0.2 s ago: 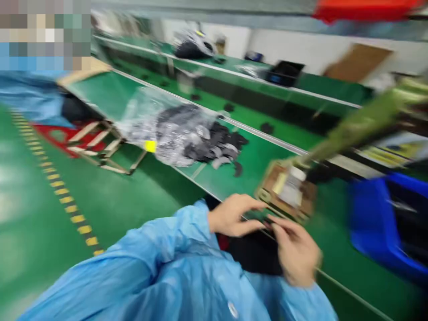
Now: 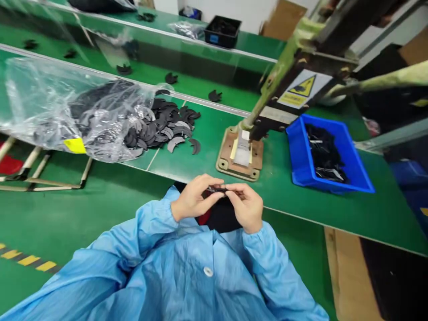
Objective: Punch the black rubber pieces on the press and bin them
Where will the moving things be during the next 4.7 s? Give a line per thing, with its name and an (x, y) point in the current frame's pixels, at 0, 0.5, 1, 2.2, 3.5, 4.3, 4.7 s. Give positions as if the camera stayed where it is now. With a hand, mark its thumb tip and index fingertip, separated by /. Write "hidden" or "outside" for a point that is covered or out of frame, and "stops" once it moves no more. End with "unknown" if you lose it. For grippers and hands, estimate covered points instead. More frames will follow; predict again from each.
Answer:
tape-wrapped press lever: (381, 80) (381, 80) (381, 80) (333, 144) (330, 145) (332, 148) (332, 144)
black rubber crescent: (213, 189) (214, 194) (234, 173) (248, 144) stops
black rubber crescent: hidden hidden hidden hidden (229, 142) (238, 145) (238, 145)
left hand: (219, 195)/(222, 183) (221, 200)/(225, 194) (230, 178)/(227, 170) (211, 139)/(219, 134) (238, 145)/(230, 144) (245, 149)/(240, 143) (245, 150)/(241, 144)
right hand: (226, 192)/(226, 188) (229, 195)/(226, 189) (260, 185)/(258, 173) (311, 182)/(316, 190) (315, 183)/(317, 189) (320, 183)/(319, 191) (316, 180)/(318, 189)

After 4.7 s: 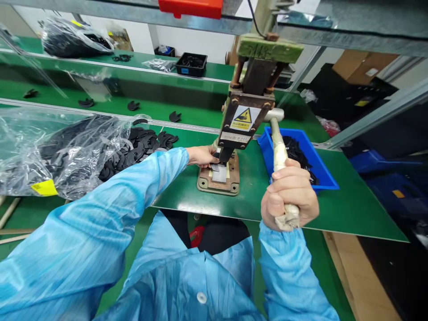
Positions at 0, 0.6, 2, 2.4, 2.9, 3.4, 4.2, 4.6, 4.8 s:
tape-wrapped press lever: (280, 156) (277, 156) (278, 155) (278, 157) (278, 155) (327, 130) (354, 93) stops
black rubber crescent: (221, 161) (221, 161) (221, 161) (221, 161) (221, 161) (215, 161) (191, 204) stops
black rubber crescent: (215, 161) (216, 163) (219, 165) (219, 165) (219, 165) (218, 161) (208, 202) (207, 203) (202, 202)
black rubber crescent: hidden hidden (205, 156) (209, 158) (209, 158) (207, 161) (179, 209) (180, 208) (178, 211)
left hand: (222, 165)/(218, 160) (215, 153)/(212, 155) (212, 158)/(207, 156) (216, 159)/(209, 158) (218, 161)/(208, 158) (217, 160)/(208, 161) (211, 195)/(201, 195) (212, 194)/(203, 194) (206, 189)/(198, 186)
right hand: (269, 192)/(274, 199) (268, 193)/(276, 198) (271, 192)/(276, 197) (270, 191)/(277, 199) (273, 192)/(277, 198) (328, 148)/(363, 111) (207, 199)/(211, 198) (212, 200)/(213, 196) (213, 203)/(211, 198)

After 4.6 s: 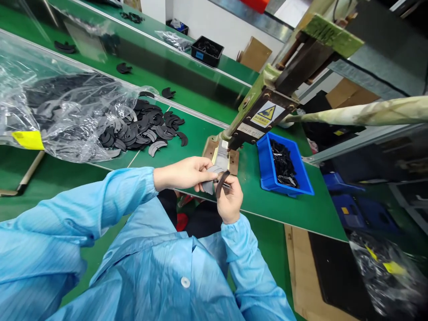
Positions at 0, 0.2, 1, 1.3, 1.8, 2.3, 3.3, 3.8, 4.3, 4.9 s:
black rubber crescent: (214, 179) (212, 180) (203, 142) (215, 109) (213, 103) stops
black rubber crescent: (221, 184) (217, 182) (201, 143) (214, 110) (210, 105) stops
black rubber crescent: (209, 180) (206, 182) (202, 143) (214, 110) (210, 105) stops
thin black clip: hidden hidden hidden hidden hidden hidden hidden (252, 178) (239, 180) (233, 190)
black rubber crescent: hidden hidden hidden hidden hidden hidden hidden hidden (187, 136) (232, 185)
left hand: (224, 178)/(211, 177) (217, 173)/(208, 170) (204, 144)/(196, 146) (214, 114)/(209, 116) (175, 157)/(173, 146) (175, 166)/(172, 152) (175, 163)/(173, 155) (188, 132)/(185, 120) (188, 140)/(185, 132) (224, 192)/(230, 180)
right hand: (217, 185)/(218, 182) (217, 188)/(217, 183) (242, 185)/(244, 178) (245, 186)/(245, 182) (247, 186)/(240, 184) (253, 189)/(246, 187) (282, 162)/(287, 165) (255, 182)/(256, 177) (241, 184)/(241, 180) (234, 193)/(236, 190)

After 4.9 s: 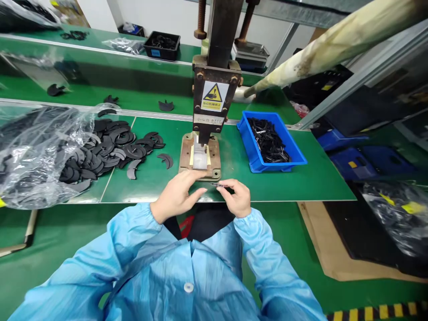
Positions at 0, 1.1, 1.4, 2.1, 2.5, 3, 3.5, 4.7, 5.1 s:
tape-wrapped press lever: (328, 49) (348, 38) (303, 81) (249, 134) stops
black rubber crescent: (203, 183) (199, 149) stops
black rubber crescent: (165, 160) hidden hidden (165, 159) (172, 153) (173, 146) (191, 147) (196, 149) (196, 149)
left hand: (204, 190)/(208, 176) (192, 150)/(197, 150) (192, 152)/(199, 151) (162, 160)/(169, 152) (169, 155)/(173, 155) (177, 150)/(175, 148) (198, 146)/(189, 147) (164, 127)/(168, 120) (152, 143)/(155, 135)

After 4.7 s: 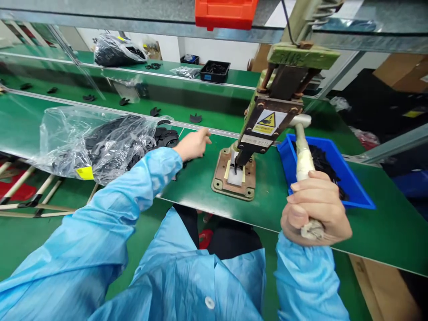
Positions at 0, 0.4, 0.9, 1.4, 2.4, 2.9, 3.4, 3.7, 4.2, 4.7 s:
tape-wrapped press lever: (305, 165) (305, 165) (304, 165) (304, 165) (305, 166) (302, 163) (379, 105) (392, 103) stops
black rubber crescent: (236, 167) (236, 167) (236, 167) (236, 167) (236, 167) (236, 167) (233, 165) (225, 178) (229, 198) (233, 200)
black rubber crescent: (236, 167) (236, 167) (236, 167) (236, 167) (236, 167) (236, 167) (233, 166) (227, 181) (234, 199) (237, 202)
black rubber crescent: hidden hidden (189, 147) (213, 162) (227, 162) (227, 163) (228, 165) (222, 179) (225, 197) (226, 198)
left hand: (208, 142)/(212, 136) (193, 153)/(196, 147) (188, 150)/(191, 146) (217, 165)/(214, 164) (234, 164)/(227, 164) (235, 166)/(225, 164) (233, 163)/(224, 167) (227, 176)/(216, 183) (232, 193)/(221, 200) (235, 198)/(222, 203)
right hand: (291, 203)/(294, 210) (291, 203)/(294, 210) (290, 203)/(296, 211) (291, 203)/(296, 211) (294, 206)/(299, 212) (300, 206)/(296, 208) (411, 123)/outside (245, 186)/(253, 173) (230, 197)/(231, 195) (229, 201)/(231, 200)

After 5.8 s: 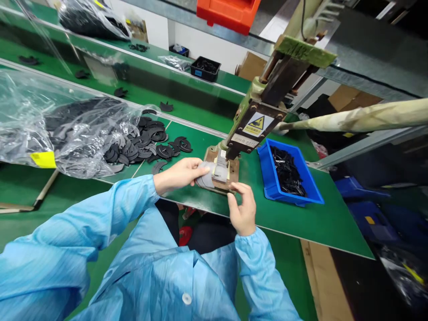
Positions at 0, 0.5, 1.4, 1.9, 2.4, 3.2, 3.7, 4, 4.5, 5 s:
tape-wrapped press lever: (354, 119) (354, 119) (354, 119) (354, 119) (354, 119) (354, 119) (354, 119) (354, 119) (351, 131) (281, 167)
black rubber crescent: (206, 174) (211, 118) (202, 117) stops
black rubber crescent: (206, 174) (211, 118) (202, 117) stops
black rubber crescent: (206, 174) (211, 118) (202, 117) stops
black rubber crescent: hidden hidden hidden hidden (169, 157) (202, 195) (204, 202) (213, 185) (220, 160) (222, 161)
thin black clip: hidden hidden hidden hidden (288, 168) (216, 198) (216, 204) (224, 189) hidden hidden
left hand: (213, 170)/(203, 175) (211, 119)/(207, 120) (166, 178)/(170, 162) (183, 171)/(182, 157) (174, 162)/(174, 152) (207, 202)/(209, 192) (209, 209)/(212, 205) (206, 186)/(208, 183) (215, 163)/(220, 164) (205, 157)/(212, 155)
right hand: (230, 196)/(232, 186) (247, 195)/(246, 192) (289, 185)/(290, 181) (284, 181)/(285, 182) (299, 173)/(294, 170) (219, 205)/(223, 188) (215, 209)/(220, 190) (245, 192)/(252, 176) (406, 123)/(363, 115) (269, 191)/(271, 197)

